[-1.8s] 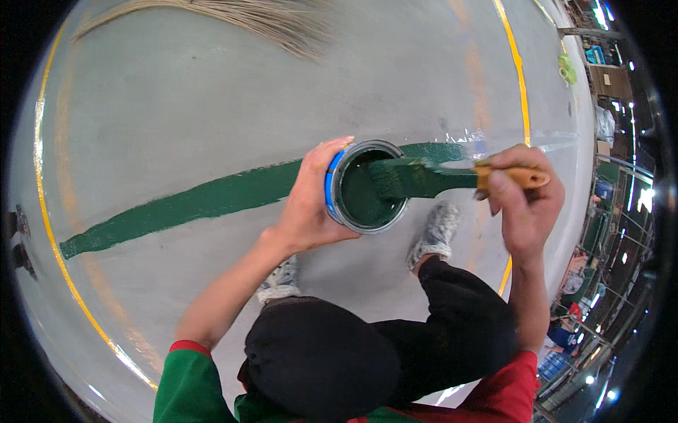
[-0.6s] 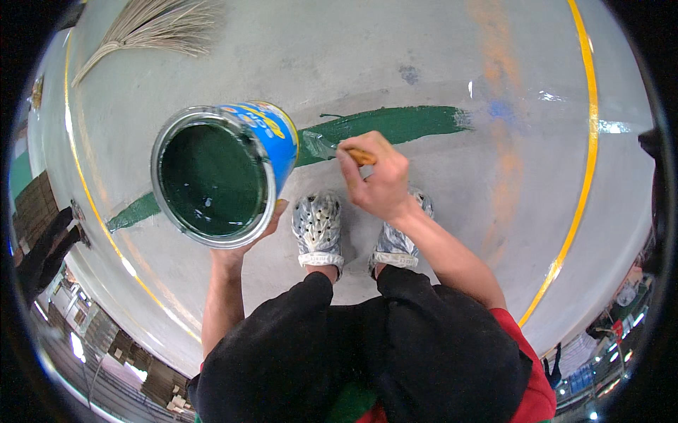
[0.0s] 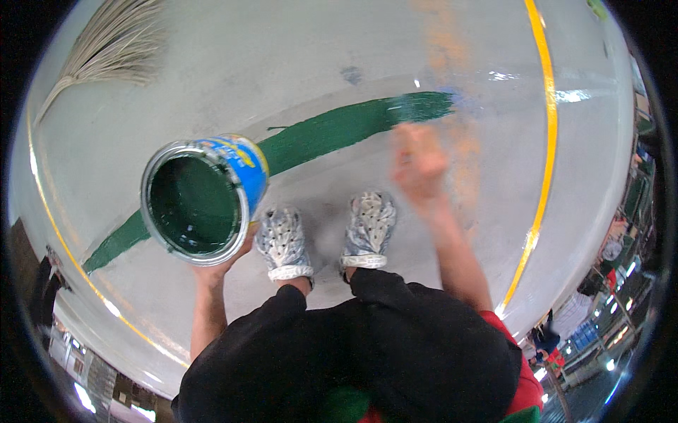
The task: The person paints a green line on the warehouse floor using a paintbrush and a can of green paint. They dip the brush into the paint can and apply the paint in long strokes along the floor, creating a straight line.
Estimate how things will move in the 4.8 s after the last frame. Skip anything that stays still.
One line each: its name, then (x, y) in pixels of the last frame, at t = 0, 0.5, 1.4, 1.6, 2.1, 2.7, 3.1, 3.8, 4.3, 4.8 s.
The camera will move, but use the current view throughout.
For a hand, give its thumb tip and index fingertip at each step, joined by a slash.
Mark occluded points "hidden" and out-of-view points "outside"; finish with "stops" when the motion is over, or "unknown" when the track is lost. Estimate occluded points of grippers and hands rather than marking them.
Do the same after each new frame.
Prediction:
blue can of green paint: (203, 198) (192, 194) (192, 190) (197, 190) (198, 189) (248, 186) (280, 169) (299, 164) (396, 122) (461, 65)
paintbrush with orange handle: (409, 122) (491, 110) (520, 100) (450, 111) (509, 105) (413, 121) (461, 113) (539, 114) (527, 127) (582, 42)
left hand: (248, 231)/(227, 213) (232, 225)/(195, 197) (230, 220)/(189, 192) (233, 221)/(196, 193) (242, 224)/(210, 198) (279, 228)/(228, 173) (326, 215)/(218, 141) (327, 213)/(245, 117) (397, 182)/(364, 66) (467, 138)/(421, 2)
right hand: (402, 138)/(402, 129) (493, 108)/(497, 105) (517, 100)/(519, 98) (438, 126)/(439, 117) (511, 105)/(514, 103) (427, 141)/(430, 135) (464, 108)/(467, 103) (571, 135)/(567, 128) (543, 137)/(547, 111) unknown

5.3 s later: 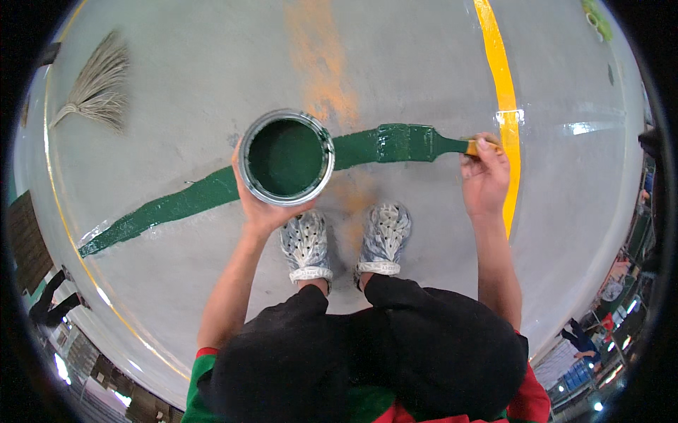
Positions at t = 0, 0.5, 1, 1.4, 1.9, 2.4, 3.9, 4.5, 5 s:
blue can of green paint: (286, 158) (249, 181) (245, 186) (248, 185) (248, 182) (266, 155) (273, 121) (273, 118) (267, 121)
paintbrush with orange handle: (443, 144) (482, 141) (439, 144) (439, 140) (500, 137) (427, 143) (491, 126) (499, 121) (485, 127)
left hand: (315, 199)/(248, 137) (291, 222)/(245, 178) (282, 221)/(254, 187) (284, 220)/(260, 189) (281, 216)/(256, 187) (290, 197)/(249, 146) (302, 156)/(253, 123) (298, 153)/(249, 117) (292, 156)/(254, 124)
right hand: (481, 139)/(477, 132) (476, 145)/(478, 140) (445, 143)/(446, 142) (434, 158)/(432, 145) (499, 135)/(502, 133) (439, 142)/(439, 138) (482, 142)/(486, 135) (484, 135)/(490, 132) (474, 141)/(480, 134)

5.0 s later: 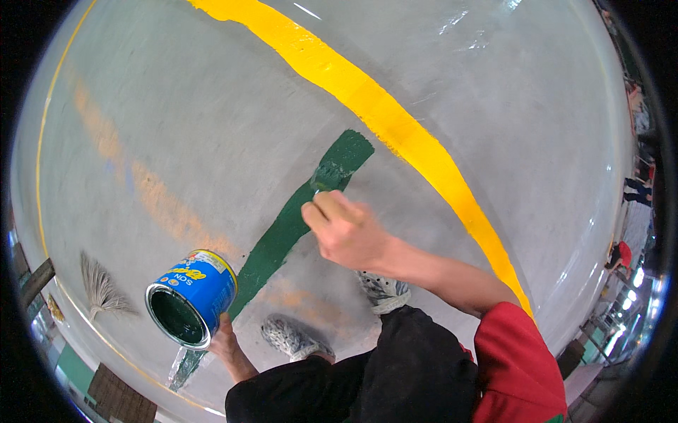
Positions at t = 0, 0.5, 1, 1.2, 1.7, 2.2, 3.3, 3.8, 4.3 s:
blue can of green paint: (191, 298) (191, 300) (194, 302) (194, 301) (193, 302) (195, 303) (243, 258) (364, 205) (375, 112)
paintbrush with orange handle: (326, 188) (342, 164) (365, 148) (338, 171) (364, 155) (367, 156) (424, 231) (439, 247) (436, 45)
left hand: (220, 308)/(187, 304) (221, 310)/(188, 306) (227, 312)/(191, 308) (225, 312)/(196, 308) (224, 312)/(191, 306) (226, 314)/(193, 309) (290, 286)/(204, 249) (386, 249)/(300, 164) (412, 156)/(316, 83)
right hand: (322, 216)/(319, 209) (331, 208)/(328, 200) (366, 159)/(365, 152) (339, 194)/(330, 189) (358, 169)/(356, 164) (365, 166)/(364, 161) (537, 235)/(540, 175) (481, 240)/(465, 222) outside

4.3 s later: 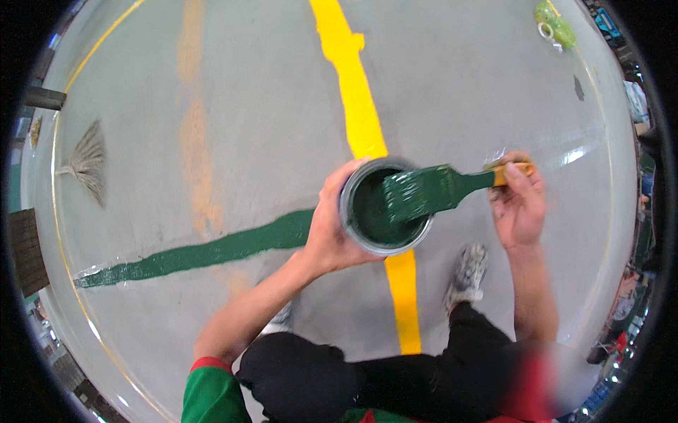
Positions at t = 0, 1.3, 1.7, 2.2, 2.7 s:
blue can of green paint: (386, 206) (360, 206) (329, 223) (312, 226) (311, 226)
paintbrush with orange handle: (458, 185) (457, 190) (458, 192) (496, 180) (457, 193)
left hand: (392, 249)/(362, 164) (388, 243)/(335, 194) (372, 257)/(334, 224) (354, 258)/(319, 232) (348, 254)/(312, 228)
right hand: (511, 168)/(505, 159) (481, 182)/(478, 179) (469, 189)/(468, 186) (496, 185)/(496, 181) (470, 187)/(469, 185)

